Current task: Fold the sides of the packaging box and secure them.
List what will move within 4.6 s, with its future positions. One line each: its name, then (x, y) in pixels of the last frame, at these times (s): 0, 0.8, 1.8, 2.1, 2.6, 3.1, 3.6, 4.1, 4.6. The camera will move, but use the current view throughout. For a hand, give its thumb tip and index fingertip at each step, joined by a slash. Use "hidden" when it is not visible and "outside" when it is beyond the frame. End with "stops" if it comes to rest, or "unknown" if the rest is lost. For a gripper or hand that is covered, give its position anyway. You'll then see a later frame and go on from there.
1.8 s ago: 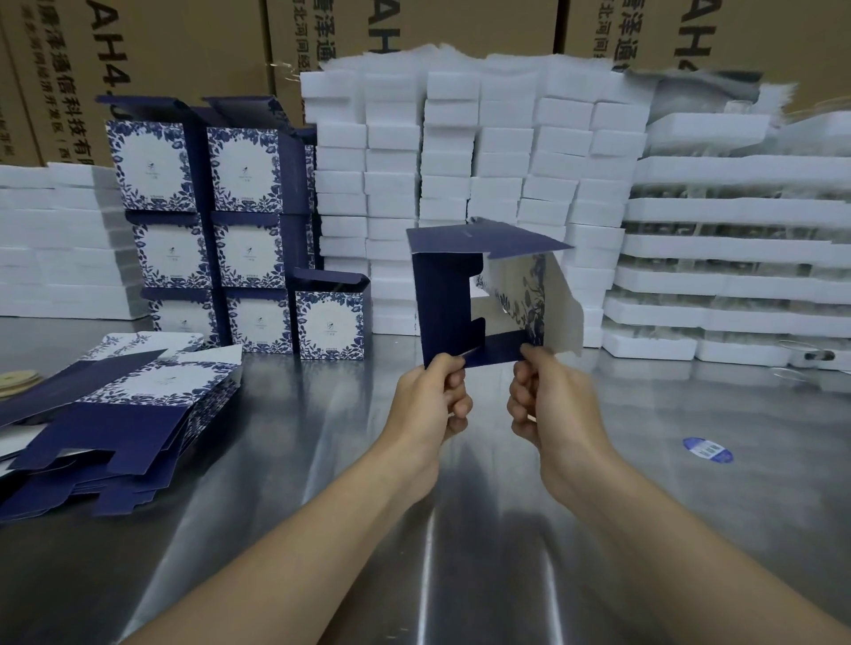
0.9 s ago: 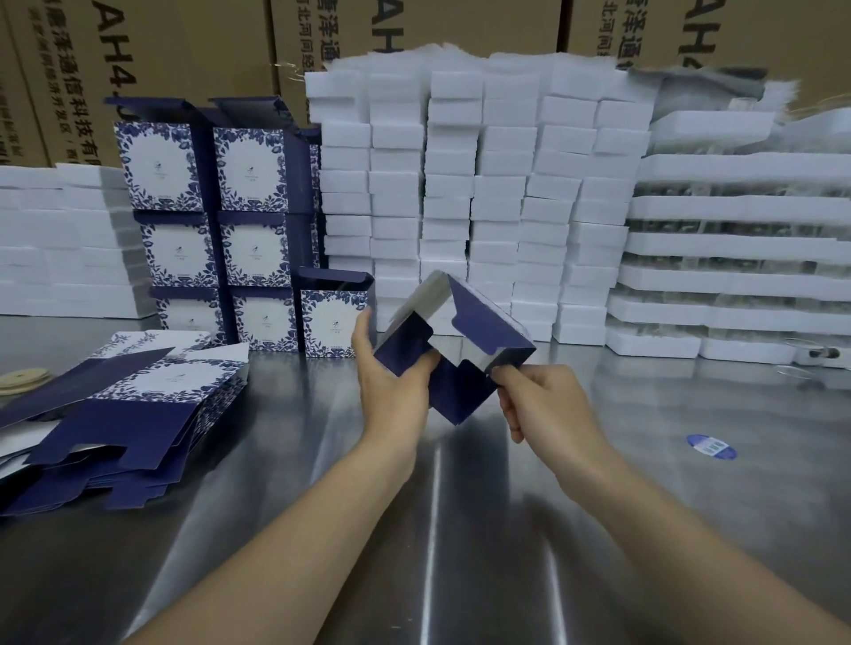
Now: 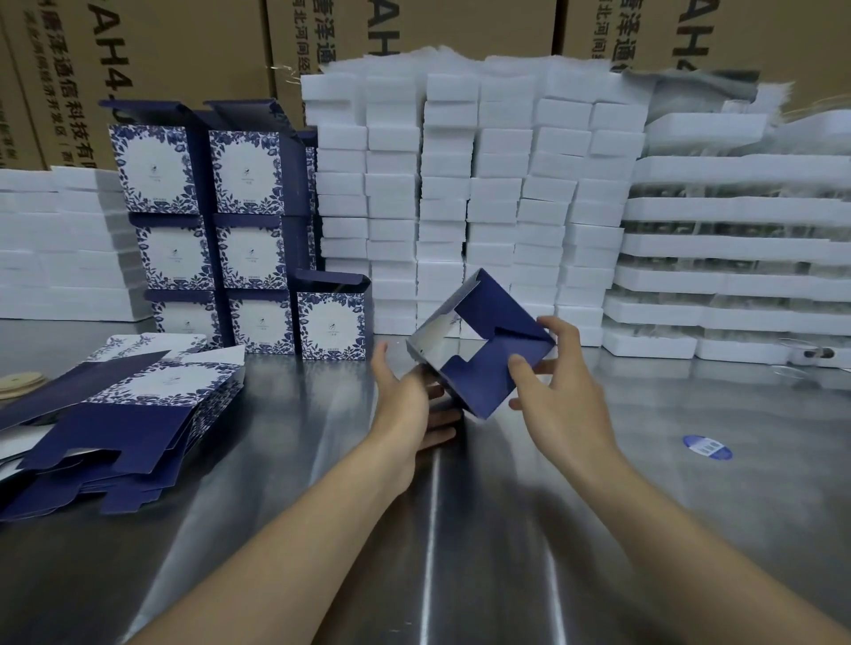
navy and white floral packaging box: (481, 342) (472, 319) (430, 301) (450, 303) (474, 304) (487, 298) (495, 280) (505, 289) (501, 295)
left hand: (423, 364)/(398, 331) (444, 313)/(453, 338) (406, 341)/(398, 345) (414, 338)/(407, 339) (435, 334)/(425, 321) (444, 337)/(433, 319) (447, 332)/(438, 304) unknown
right hand: (517, 356)/(534, 317) (490, 350)/(477, 368) (490, 353)/(505, 355) (501, 357)/(487, 385) (509, 362)/(500, 379) (513, 366)/(507, 382) (508, 369)/(505, 385) (496, 369)/(495, 389) (484, 369)/(481, 392)

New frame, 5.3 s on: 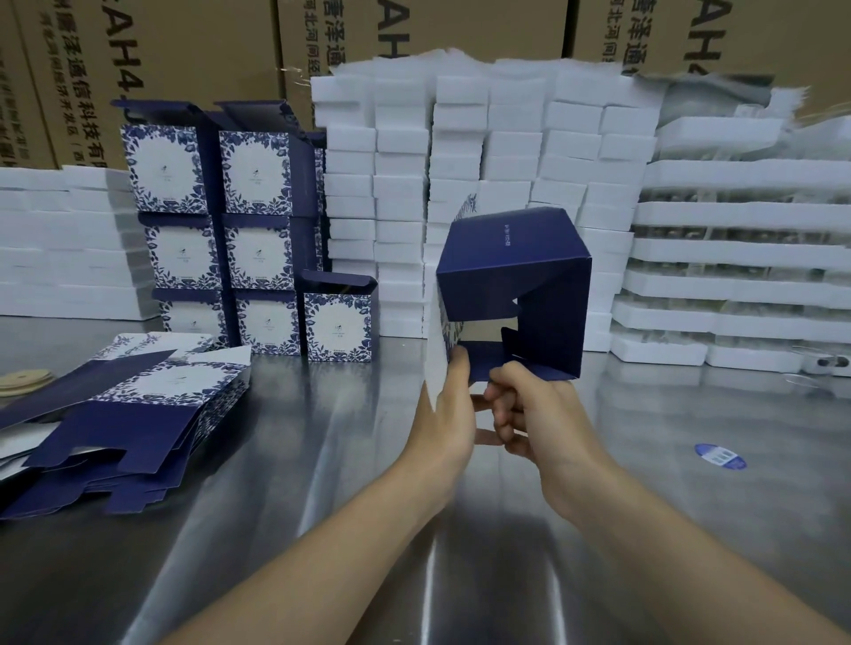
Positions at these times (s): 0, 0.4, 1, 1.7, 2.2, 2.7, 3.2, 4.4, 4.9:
navy and white floral packaging box: (513, 293) (516, 298) (526, 309) (520, 334) (456, 326) (474, 317) (493, 303) (505, 306) (499, 308)
left hand: (455, 348)/(497, 376) (469, 343)/(523, 385) (472, 350)/(514, 362) (503, 400)/(457, 305) (448, 354)/(412, 327) (470, 355)/(421, 322) (492, 362)/(495, 394) (472, 377)/(468, 396) (451, 374)/(447, 389)
right hand: (490, 383)/(485, 401) (491, 381)/(497, 406) (540, 330)/(511, 377) (553, 321)/(551, 331) (529, 361)/(520, 343) (484, 379)/(471, 400) (497, 358)/(489, 389) (516, 379)/(512, 399) (531, 379)/(529, 394)

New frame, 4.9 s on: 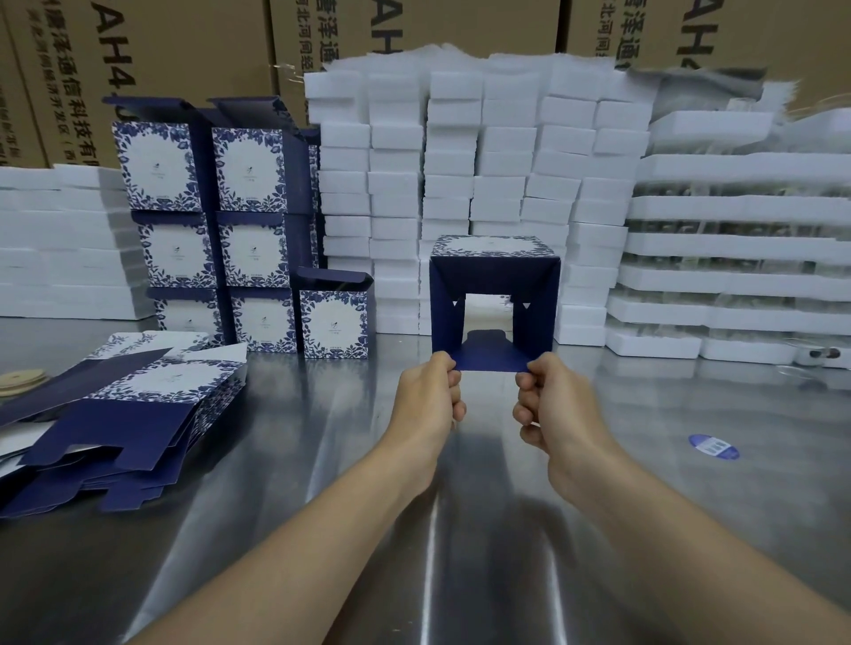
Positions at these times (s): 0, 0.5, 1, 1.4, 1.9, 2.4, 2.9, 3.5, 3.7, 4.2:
navy and white floral packaging box: (495, 302) (492, 291) (502, 297) (465, 319) (488, 341) (484, 367) (486, 374) stops
left hand: (448, 368)/(444, 383) (452, 360)/(436, 379) (474, 366)/(465, 395) (467, 343)/(446, 323) (441, 339)/(448, 322) (468, 342)/(451, 336) (464, 341)/(446, 342) (460, 365)/(462, 345) (453, 372)/(460, 357) (457, 378)/(465, 361)
right hand: (527, 373)/(525, 387) (526, 373)/(529, 384) (499, 371)/(499, 391) (491, 381)/(495, 404) (527, 349)/(527, 318) (508, 344)/(525, 346) (514, 354)/(517, 353) (503, 371)/(501, 354) (506, 376)/(500, 355) (519, 379)/(500, 372)

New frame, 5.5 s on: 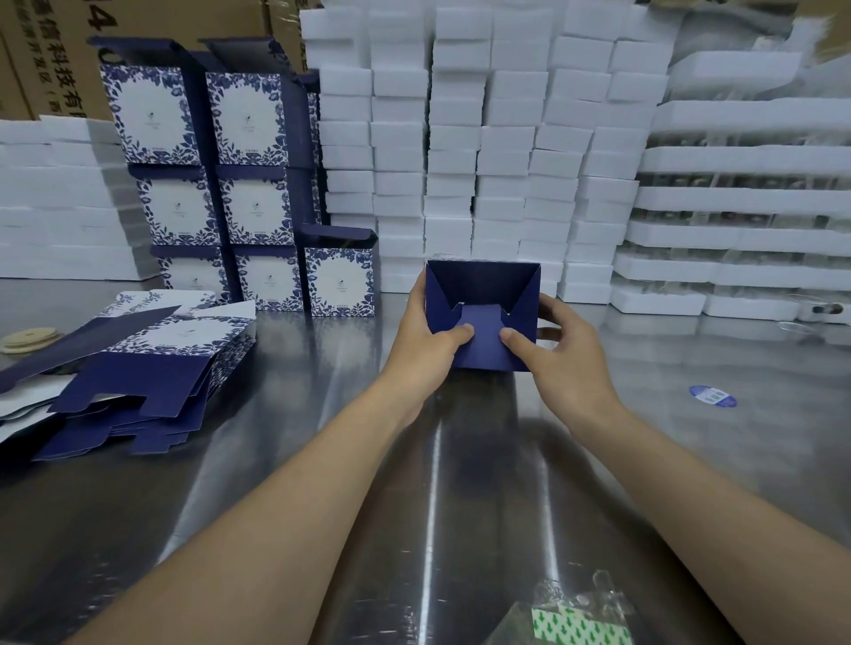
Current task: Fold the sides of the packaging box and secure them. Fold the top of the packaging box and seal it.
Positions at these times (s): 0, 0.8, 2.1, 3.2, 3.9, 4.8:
navy and white floral packaging box: (481, 314) (485, 306) (483, 289) (567, 322) (581, 323) (544, 319)
left hand: (467, 330)/(440, 273) (467, 314)/(436, 264) (397, 265)/(412, 280) (479, 268)/(472, 312) (485, 280)/(494, 316) (496, 289)/(464, 260)
right hand: (509, 326)/(527, 289) (529, 286)/(535, 280) (573, 277)/(546, 300) (524, 349)/(526, 364) (521, 331)/(517, 348) (517, 299)/(503, 285)

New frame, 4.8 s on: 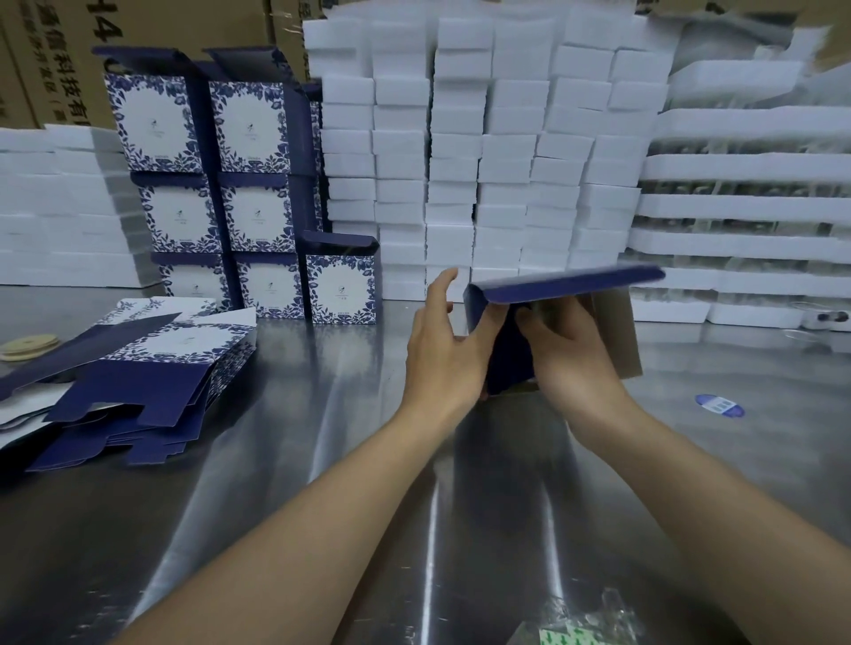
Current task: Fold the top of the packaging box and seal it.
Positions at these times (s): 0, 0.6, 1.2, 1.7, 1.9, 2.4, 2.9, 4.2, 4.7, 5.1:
navy and white floral packaging box: (548, 327) (487, 287) (498, 264) (510, 257) (505, 244) (519, 247) (510, 252) (534, 253) (489, 260) (504, 259)
left hand: (499, 296)/(466, 267) (443, 307)/(442, 309) (478, 299)/(467, 319) (497, 314)/(509, 338) (478, 307)/(489, 337) (468, 306)/(485, 352) unknown
right hand: (521, 307)/(506, 293) (458, 348)/(456, 361) (492, 322)/(471, 346) (516, 321)/(499, 337) (517, 317)/(500, 335) (511, 317)/(495, 336) (516, 305)/(501, 332) (507, 320)/(519, 352) (522, 308)/(518, 337) (533, 292)/(522, 328)

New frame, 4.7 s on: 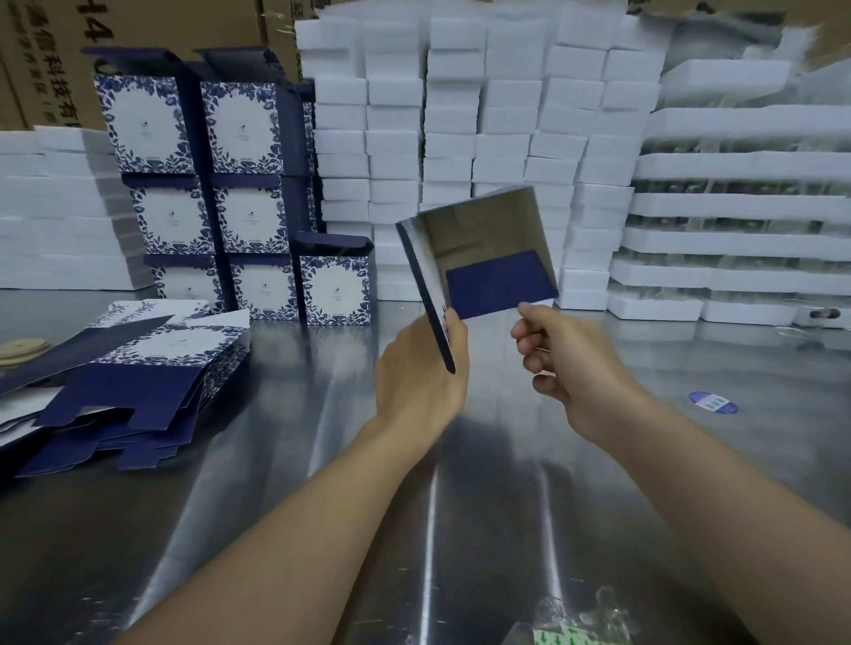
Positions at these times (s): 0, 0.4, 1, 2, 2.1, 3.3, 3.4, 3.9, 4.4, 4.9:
navy and white floral packaging box: (483, 259) (497, 259) (502, 254) (469, 273) (471, 284) (526, 271) (536, 268) (532, 270) (488, 263) (510, 272)
left hand: (445, 310)/(447, 357) (455, 310)/(446, 356) (448, 320)/(460, 340) (408, 323)/(418, 331) (405, 317)/(412, 336) (494, 276)/(409, 257) (506, 289)/(446, 298) (455, 311)/(501, 324) (474, 319)/(516, 359) (453, 312)/(501, 342)
right hand: (515, 308)/(512, 336) (527, 291)/(516, 327) (514, 305)/(504, 335) (533, 298)/(543, 283) (577, 264)/(579, 238) (549, 290)/(506, 337) (563, 286)/(501, 330) (551, 292)/(498, 347) (498, 319)/(488, 355) (507, 298)/(498, 358)

